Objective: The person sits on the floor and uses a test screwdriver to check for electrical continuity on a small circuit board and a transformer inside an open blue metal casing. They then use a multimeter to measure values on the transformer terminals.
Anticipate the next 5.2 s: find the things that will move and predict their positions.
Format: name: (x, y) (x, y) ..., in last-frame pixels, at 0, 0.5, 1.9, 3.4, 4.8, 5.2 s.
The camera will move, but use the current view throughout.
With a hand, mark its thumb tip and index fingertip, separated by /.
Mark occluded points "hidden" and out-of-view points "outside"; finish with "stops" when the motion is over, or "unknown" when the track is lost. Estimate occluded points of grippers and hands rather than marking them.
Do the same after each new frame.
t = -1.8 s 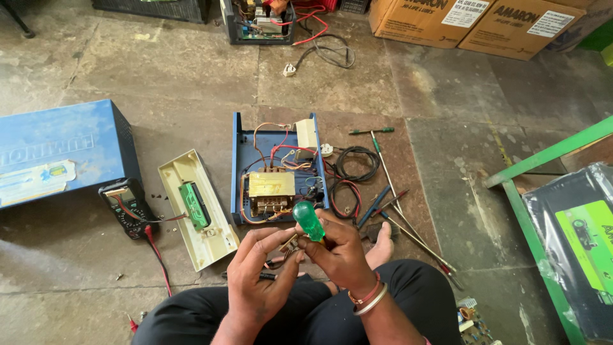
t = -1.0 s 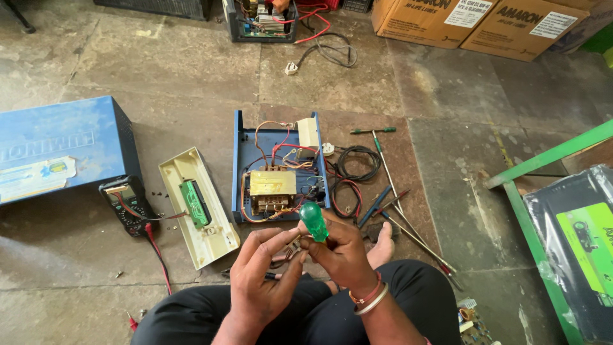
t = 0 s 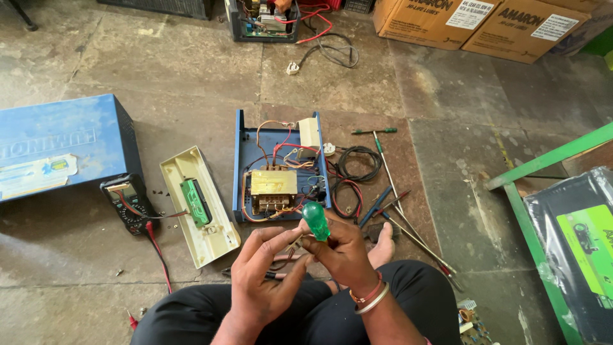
left hand: (305, 258)/(294, 229) (301, 254)/(293, 227) (304, 255)/(293, 228) (299, 254)/(293, 226) (301, 254)/(295, 226) (294, 250)/(295, 219)

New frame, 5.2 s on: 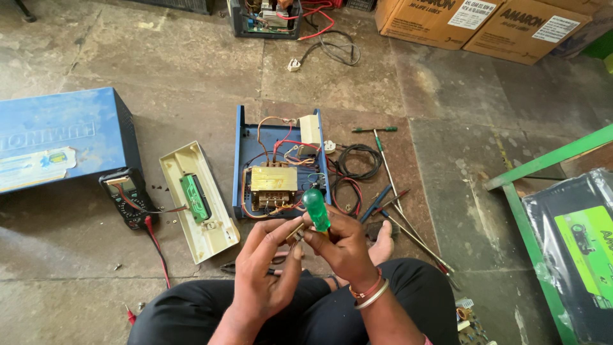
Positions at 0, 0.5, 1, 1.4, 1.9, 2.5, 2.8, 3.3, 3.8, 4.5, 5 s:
right hand: (305, 236)/(304, 223) (302, 245)/(310, 241) (307, 247)/(302, 220) (303, 248)/(302, 227) (305, 251)/(301, 226) (303, 247)/(299, 229) (304, 250)/(300, 229) (305, 248)/(301, 229) (306, 246)/(300, 227) (304, 246)/(299, 226) (302, 249)/(300, 232)

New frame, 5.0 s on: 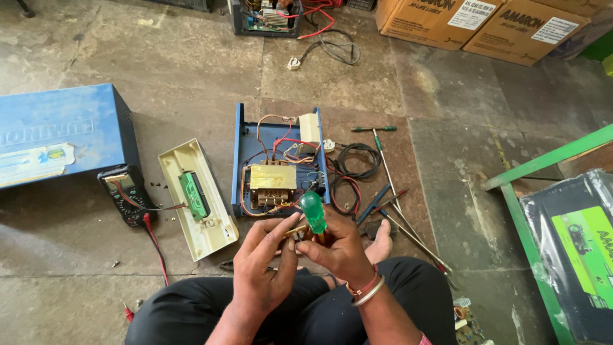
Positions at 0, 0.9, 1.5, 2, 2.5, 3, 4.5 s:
green-handled screwdriver with yellow shaft: (320, 230) (322, 231) (321, 233) (318, 232) (313, 231) (308, 224) (309, 224)

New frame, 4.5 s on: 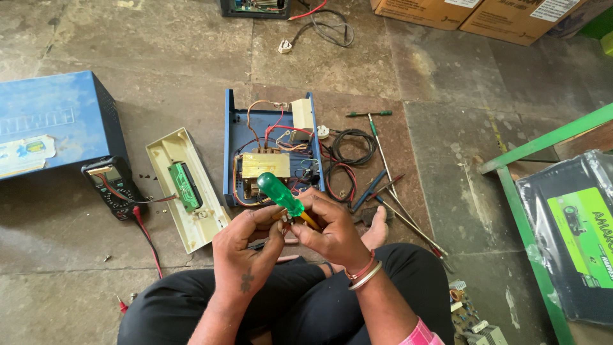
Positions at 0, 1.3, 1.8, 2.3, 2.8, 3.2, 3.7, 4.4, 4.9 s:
green-handled screwdriver with yellow shaft: (302, 214) (317, 184) (327, 222) (321, 252) stops
small tan circuit board: (286, 222) (265, 211) (249, 207) (247, 211) (265, 188) (271, 175) (262, 176) stops
black digital multimeter: (114, 188) (114, 188) (114, 188) (114, 188) (114, 188) (114, 188) (114, 188) (102, 204) (108, 196)
left hand: (279, 224)/(278, 206) (255, 211)/(258, 191) (238, 207)/(237, 187) (236, 213)/(242, 198) (254, 197)/(251, 184) (262, 177)/(261, 171) (112, 279)/(94, 284) (82, 208)/(75, 205) (92, 202)/(99, 199)
right hand: (295, 230)/(288, 215) (310, 192)/(305, 183) (315, 224)/(316, 218) (303, 236)/(307, 227) (342, 197)/(341, 183) (330, 200)/(328, 188) (325, 210)/(322, 196) (319, 221)/(317, 208) (314, 218)/(311, 203)

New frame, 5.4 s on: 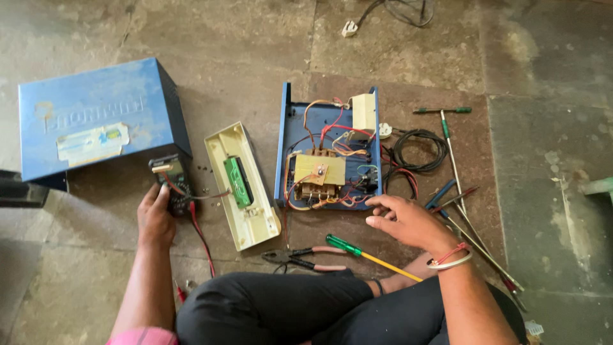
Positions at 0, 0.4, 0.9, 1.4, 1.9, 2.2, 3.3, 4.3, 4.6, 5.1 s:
black digital multimeter: (173, 184) (175, 170) (178, 168) (180, 159) stops
red multimeter probe with lead: (181, 293) (181, 293) (181, 293) (181, 293) (181, 293) (181, 293) (181, 293) (181, 293) (134, 309) outside
left hand: (165, 184)/(169, 173) (167, 176)/(166, 169) (174, 177)/(171, 168) (150, 214)/(142, 205) (172, 343)/(162, 332) (193, 344)/(187, 324) (168, 284)/(172, 273) (172, 321)/(167, 313) (131, 336)/(130, 334) outside
right hand: (369, 223)/(367, 205) (367, 224)/(366, 205) (367, 227)/(365, 209) (365, 225)/(364, 208) (360, 227)/(359, 206) (361, 231)/(361, 209) (357, 230)/(355, 209) (356, 228)/(353, 210) (339, 232)/(336, 215) (118, 343)/outside

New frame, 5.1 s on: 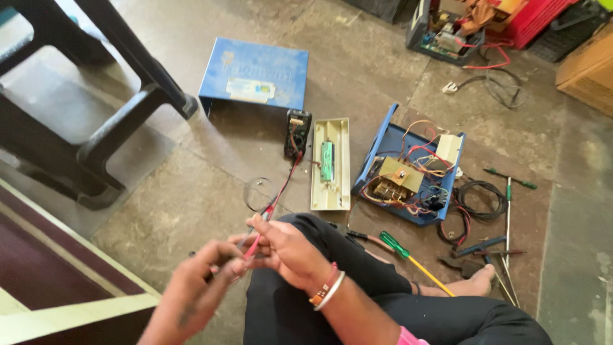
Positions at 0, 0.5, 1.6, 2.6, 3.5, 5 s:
small tan circuit board: (400, 175) (400, 175) (400, 175) (400, 175) (400, 175) (412, 192)
red multimeter probe with lead: (261, 233) (328, 185) (445, 205) (448, 181) (427, 194) (423, 196)
black multimeter probe with lead: (239, 246) (309, 219) (416, 171) (394, 200) (401, 200) (404, 202)
left hand: (239, 264)/(238, 259) (237, 256)/(235, 232) (408, 165)/(407, 163) (399, 195)/(395, 195) (409, 201)/(404, 194) (406, 203)/(403, 188)
right hand: (259, 217)/(243, 225) (315, 201)/(307, 203) (440, 215)/(436, 213) (443, 189)/(441, 185) (424, 199)/(421, 195) (423, 202)/(419, 199)

